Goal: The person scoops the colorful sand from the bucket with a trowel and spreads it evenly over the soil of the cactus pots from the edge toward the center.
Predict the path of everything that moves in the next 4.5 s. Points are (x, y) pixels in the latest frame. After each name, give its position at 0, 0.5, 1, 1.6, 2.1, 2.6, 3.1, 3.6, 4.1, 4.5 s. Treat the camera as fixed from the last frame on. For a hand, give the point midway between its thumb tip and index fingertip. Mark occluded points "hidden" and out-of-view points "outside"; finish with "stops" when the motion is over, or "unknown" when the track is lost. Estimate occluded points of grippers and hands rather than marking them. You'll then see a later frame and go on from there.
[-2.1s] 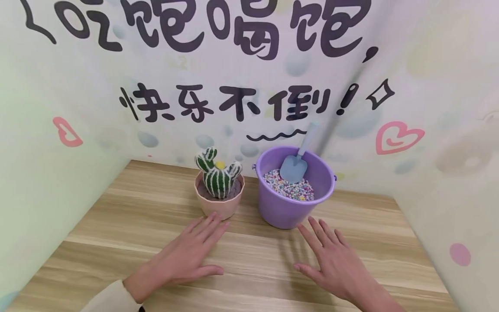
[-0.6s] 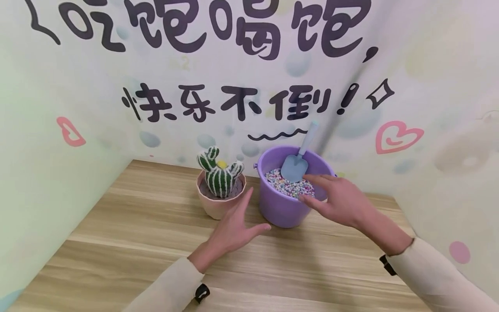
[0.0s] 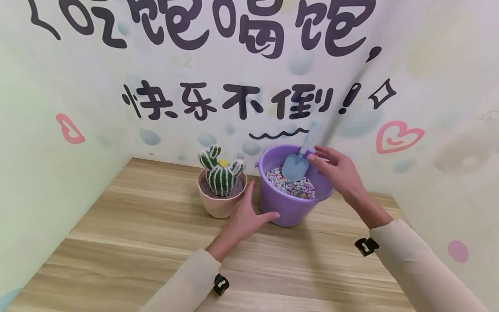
left hand: (264, 194) (264, 189) (268, 189) (277, 188) stops
right hand: (310, 152) (319, 133) (317, 126) (308, 128) (302, 133) (312, 126) (309, 129) (308, 129) (316, 131) (315, 132)

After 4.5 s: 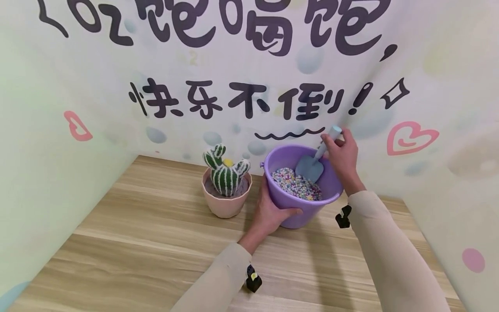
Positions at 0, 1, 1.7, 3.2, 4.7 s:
light blue trowel: (317, 158) (308, 171) (309, 175) (307, 167) (321, 165)
left hand: (281, 189) (282, 189) (283, 188) (282, 189) (270, 197)
right hand: (324, 132) (305, 148) (307, 151) (318, 146) (344, 145)

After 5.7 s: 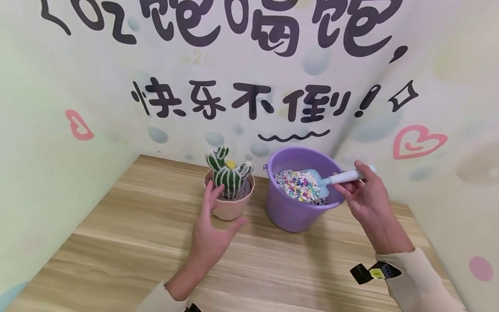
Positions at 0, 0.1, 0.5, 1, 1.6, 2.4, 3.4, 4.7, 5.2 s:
light blue trowel: (324, 182) (324, 184) (319, 189) (314, 193) (307, 199) (300, 211) (296, 219) (297, 216) (298, 215)
cactus in pink pot: (229, 188) (229, 188) (229, 188) (229, 189) (229, 189) (233, 198) (237, 213) stops
left hand: (228, 199) (224, 197) (217, 189) (218, 186) (220, 188) (224, 199) (228, 215) stops
right hand: (356, 163) (355, 164) (349, 170) (344, 176) (339, 185) (333, 201) (325, 209) (327, 204) (327, 204)

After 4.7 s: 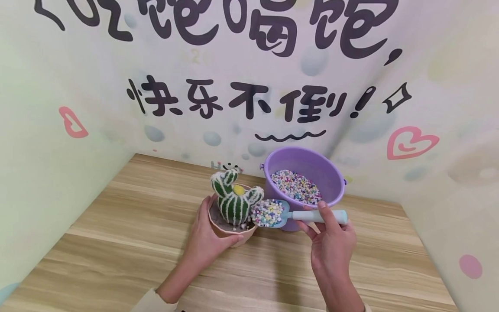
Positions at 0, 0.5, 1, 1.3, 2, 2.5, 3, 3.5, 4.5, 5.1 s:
light blue trowel: (294, 215) (294, 214) (295, 214) (294, 214) (293, 215) (293, 212) (293, 212) (292, 208) (324, 161) (324, 150)
right hand: (323, 204) (324, 203) (323, 201) (322, 200) (320, 200) (319, 196) (318, 195) (313, 189) (349, 135) (335, 123)

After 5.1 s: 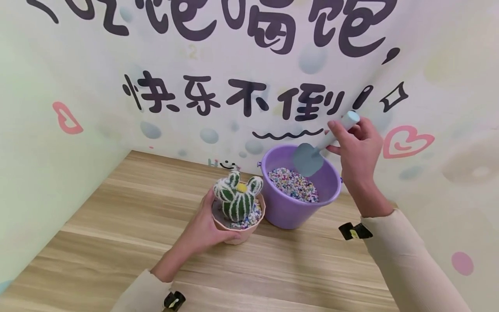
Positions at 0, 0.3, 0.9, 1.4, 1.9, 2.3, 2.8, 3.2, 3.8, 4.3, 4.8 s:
light blue trowel: (321, 148) (312, 151) (302, 152) (298, 152) (300, 154) (298, 159) (299, 165) (296, 164) (300, 168) (301, 173) (301, 174)
right hand: (333, 121) (320, 126) (308, 131) (304, 134) (308, 136) (304, 141) (300, 145) (298, 143) (302, 142) (307, 145) (310, 149)

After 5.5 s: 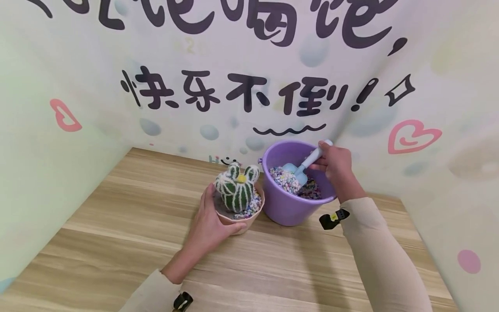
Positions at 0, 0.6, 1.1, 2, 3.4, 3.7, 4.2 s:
light blue trowel: (302, 167) (305, 162) (310, 162) (314, 178) (309, 204) (304, 209) (299, 210)
right hand: (320, 144) (330, 139) (337, 140) (349, 159) (345, 188) (340, 193) (336, 196)

